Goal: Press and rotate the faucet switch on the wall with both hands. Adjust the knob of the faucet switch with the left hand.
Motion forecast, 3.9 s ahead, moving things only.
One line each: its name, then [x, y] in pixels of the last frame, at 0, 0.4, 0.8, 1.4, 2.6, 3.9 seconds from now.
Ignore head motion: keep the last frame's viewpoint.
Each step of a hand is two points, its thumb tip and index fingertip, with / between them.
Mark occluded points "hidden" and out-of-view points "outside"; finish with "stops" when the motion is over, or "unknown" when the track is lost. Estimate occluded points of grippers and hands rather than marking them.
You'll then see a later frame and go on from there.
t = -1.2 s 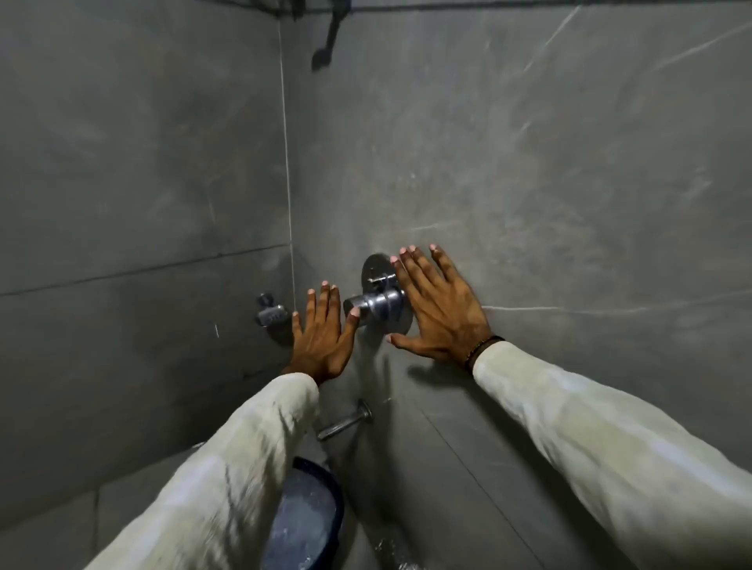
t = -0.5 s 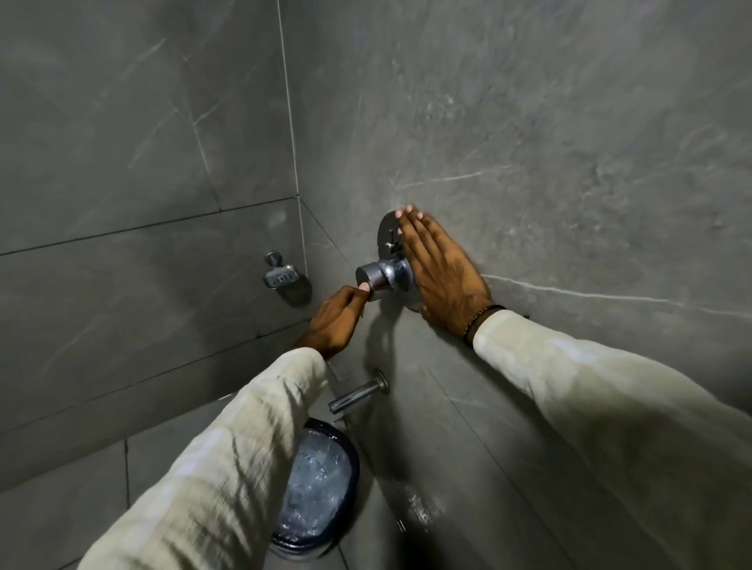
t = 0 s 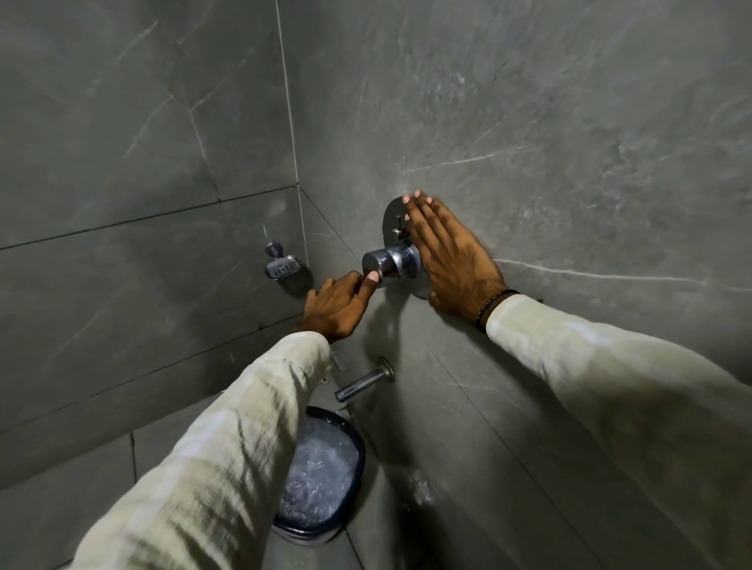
small chrome diverter knob: [398, 232] [398, 232] [398, 232] [398, 232] [398, 231] [423, 233]
left hand: [372, 273]/[366, 295] [371, 271]/[364, 294] [373, 276]/[364, 292] [375, 277]/[366, 293] [402, 239]/[397, 239] [415, 273]/[406, 215]
right hand: [413, 275]/[408, 203] [413, 274]/[406, 203] [412, 278]/[406, 203] [413, 275]/[406, 204] [412, 274]/[406, 203] [451, 303]/[462, 206]

